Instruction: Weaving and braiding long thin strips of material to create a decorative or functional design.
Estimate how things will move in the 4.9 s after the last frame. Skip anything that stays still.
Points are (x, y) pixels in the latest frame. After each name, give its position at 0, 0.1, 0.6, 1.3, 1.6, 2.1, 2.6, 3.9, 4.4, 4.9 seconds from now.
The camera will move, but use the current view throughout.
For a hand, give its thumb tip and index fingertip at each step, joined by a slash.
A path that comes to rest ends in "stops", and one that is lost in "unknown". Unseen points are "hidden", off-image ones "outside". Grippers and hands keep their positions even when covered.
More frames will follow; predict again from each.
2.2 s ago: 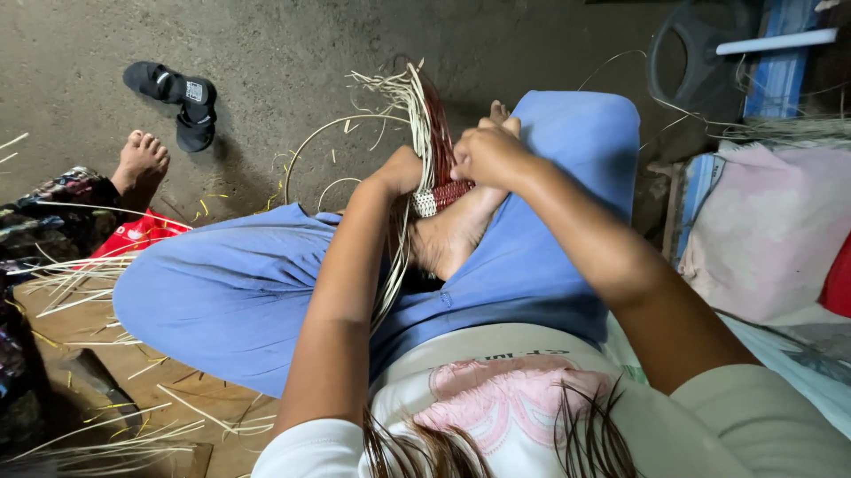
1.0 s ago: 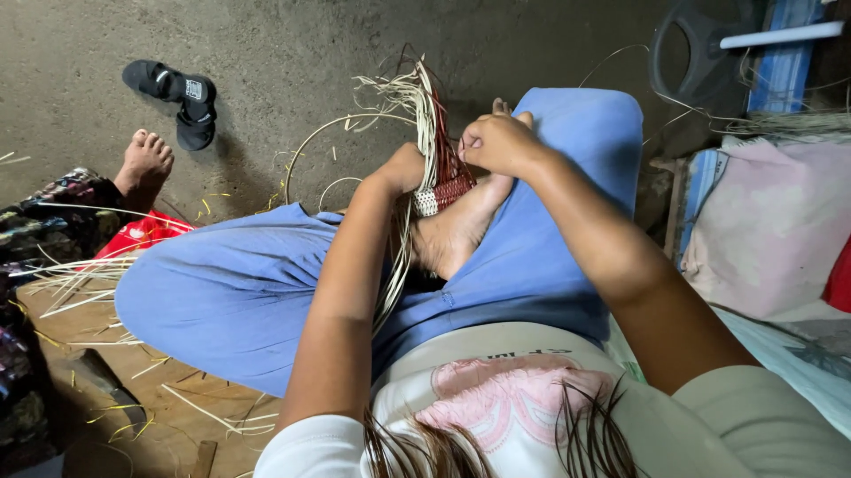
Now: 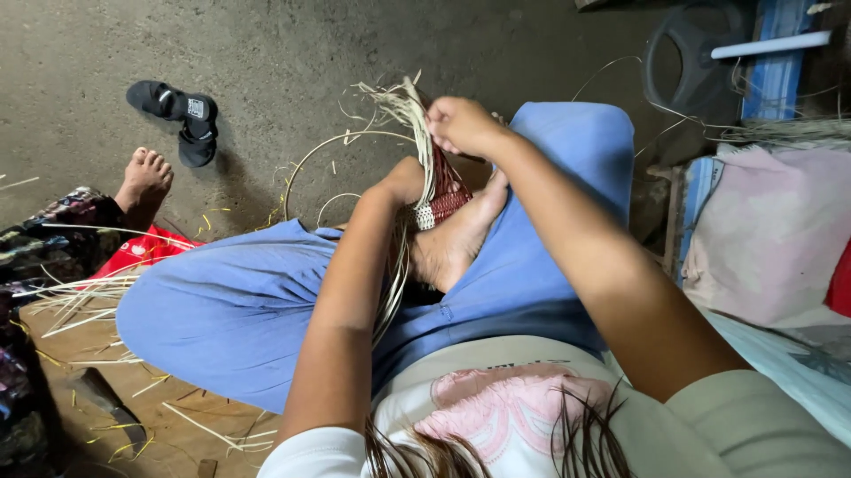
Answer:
cream and dark red woven strip bundle: (436, 193) (436, 191) (435, 189) (420, 184) (425, 188) (433, 195) (414, 200) (402, 225) (417, 234) (419, 239)
left hand: (453, 180)/(437, 183) (451, 183)/(435, 183) (442, 170)/(434, 174) (435, 160)/(428, 155) (434, 156)/(425, 146) (430, 157)/(421, 142) (414, 134)/(405, 127) (374, 119)/(361, 90) (338, 92)/(320, 65) (320, 82)/(294, 67)
right hand: (430, 127)/(430, 126) (419, 111)/(418, 109) (450, 165)/(453, 158) (418, 203)/(444, 138) (437, 181)/(448, 136) (427, 182)/(439, 149) (449, 241)/(439, 235) (419, 172)/(393, 153) (579, 58)/(556, 57) (510, 116)/(496, 47)

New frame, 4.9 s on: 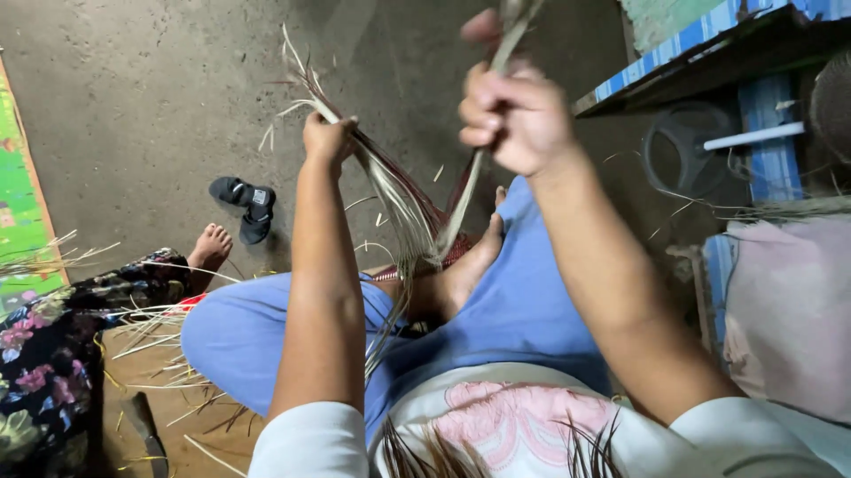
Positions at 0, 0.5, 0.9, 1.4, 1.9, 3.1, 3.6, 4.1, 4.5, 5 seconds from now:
cream and dark red woven strip bundle: (425, 232) (428, 228) (417, 229) (416, 237) (427, 230) (434, 239) (432, 247) (440, 249) (448, 247) (443, 240)
left hand: (352, 116)/(334, 108) (293, 64)/(298, 63) (469, 250)/(465, 220) (484, 248)/(472, 220) (449, 242)/(442, 223) (396, 211)/(396, 218) (332, 123)/(318, 116) (447, 275)/(435, 257) (455, 279)/(440, 267) (426, 249)/(424, 247)
right hand: (483, 89)/(469, 40) (350, 367)/(323, 365) (381, 405)/(361, 396) (454, 213)/(459, 189) (457, 235)/(448, 204) (418, 266)/(410, 267) (418, 215)/(422, 201) (420, 227)/(418, 226) (409, 218)/(411, 217) (347, 120)/(367, 122)

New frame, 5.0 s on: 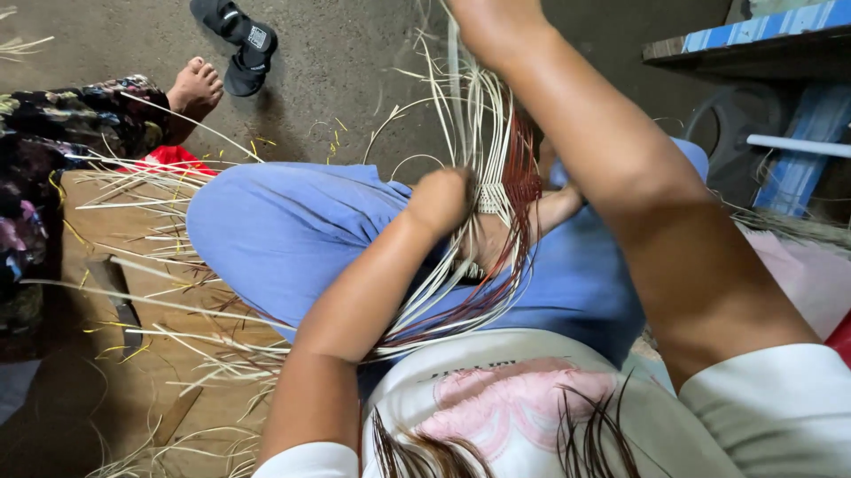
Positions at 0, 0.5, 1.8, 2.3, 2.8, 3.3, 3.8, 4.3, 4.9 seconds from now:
cream and dark red woven strip bundle: (492, 197) (488, 199) (492, 192) (490, 184) (483, 184) (462, 181) stops
left hand: (464, 198)/(460, 194) (463, 173)/(459, 173) (484, 175)/(476, 171) (471, 60)/(469, 74) (444, 90)/(443, 66) (503, 188)/(508, 175) (495, 198)/(506, 181) stops
right hand: (432, 16)/(451, 26) (478, 183)/(475, 177) (503, 165)/(507, 171) outside/(472, 18) (526, 132)/(509, 137) (544, 131)/(533, 132) (589, 90)/(594, 71) (526, 146)/(510, 134) (521, 142)/(519, 138)

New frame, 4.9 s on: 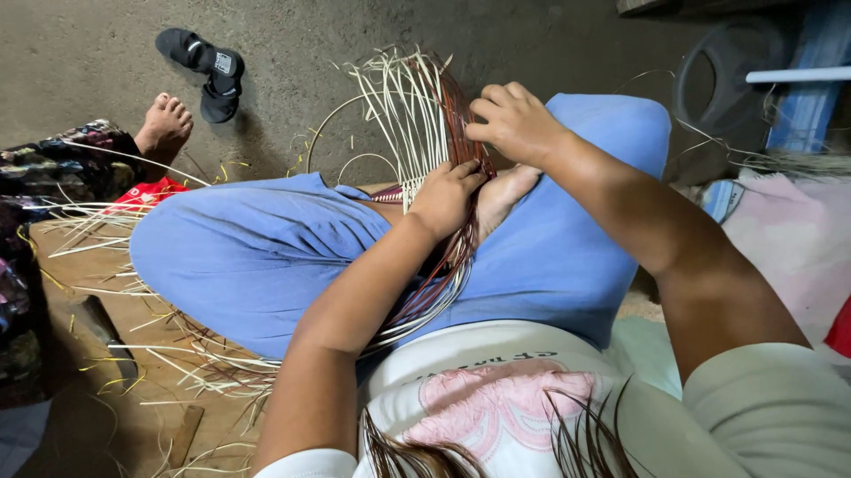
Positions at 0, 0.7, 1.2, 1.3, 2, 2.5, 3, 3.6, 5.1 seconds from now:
cream and dark red woven strip bundle: (436, 181) (436, 182) (437, 179) (438, 180) (453, 176) (451, 179) (439, 181) (438, 164) (449, 179)
left hand: (472, 192)/(482, 176) (466, 188)/(480, 177) (465, 177)/(477, 166) (463, 167)/(474, 156) (472, 127)/(467, 116) (471, 136)/(467, 136) (482, 153)/(475, 138) (566, 104)/(566, 109) (460, 132)/(459, 126)
right hand: (482, 134)/(479, 130) (494, 156)/(497, 153) (495, 153)/(494, 154) (495, 153)/(493, 153) (494, 147)/(496, 150) (489, 152)/(485, 152) (490, 156)/(485, 146) (495, 158)/(503, 140) (491, 153)/(483, 151)

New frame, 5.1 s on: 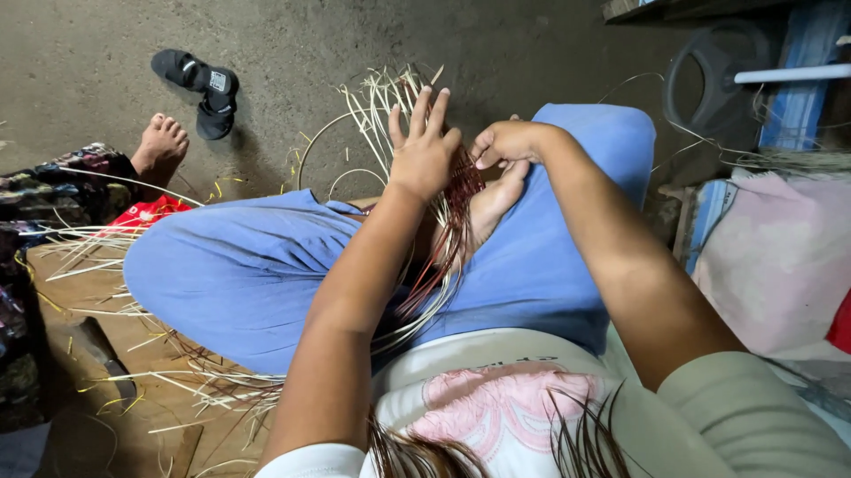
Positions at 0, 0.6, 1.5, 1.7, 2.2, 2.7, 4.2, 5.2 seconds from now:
cream and dark red woven strip bundle: (440, 194) (440, 197) (430, 192) (424, 185) (439, 192) (434, 190) (440, 191) (444, 189)
left hand: (448, 149)/(448, 142) (462, 160)/(455, 152) (483, 156)/(479, 153) (538, 136)/(531, 139) (467, 150)/(465, 140) (463, 162)/(461, 162) (460, 159)/(452, 160) (429, 196)/(422, 196)
right hand: (481, 167)/(473, 165) (475, 169)/(478, 163) (492, 163)/(481, 157) (493, 165)/(485, 159) (479, 163)/(490, 153) (478, 165)/(473, 160) (479, 155)/(479, 154) (496, 165)/(488, 167)

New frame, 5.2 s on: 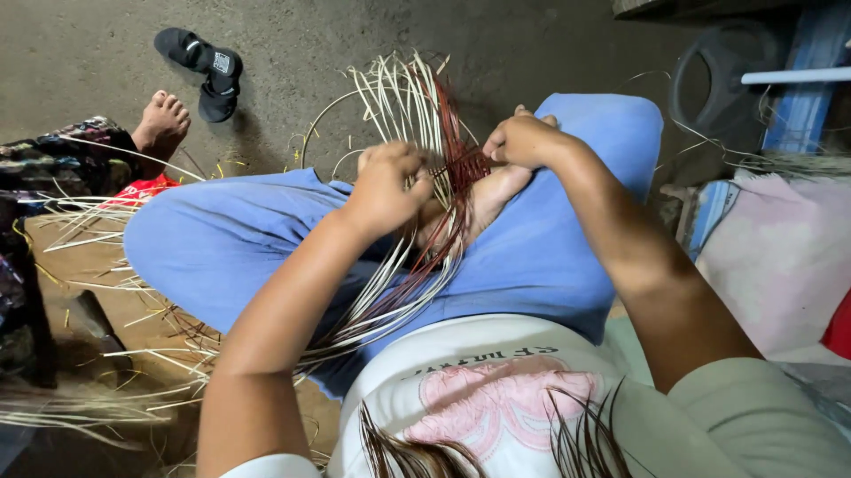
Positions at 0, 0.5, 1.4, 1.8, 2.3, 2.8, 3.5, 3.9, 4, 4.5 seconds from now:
left hand: (427, 179)/(420, 180) (347, 209)/(332, 223) (286, 176)/(285, 172) (299, 162)/(294, 162) (439, 148)/(443, 141) (399, 159)/(391, 157) (161, 209)/(149, 207) (152, 271)/(153, 267) (157, 273)/(156, 269) (174, 269)/(169, 266)
right hand: (495, 154)/(487, 157) (486, 158)/(477, 142) (481, 151)/(474, 133) (484, 155)/(480, 151) (482, 153)/(475, 151) (483, 143)/(476, 136) (491, 140)/(482, 140) stops

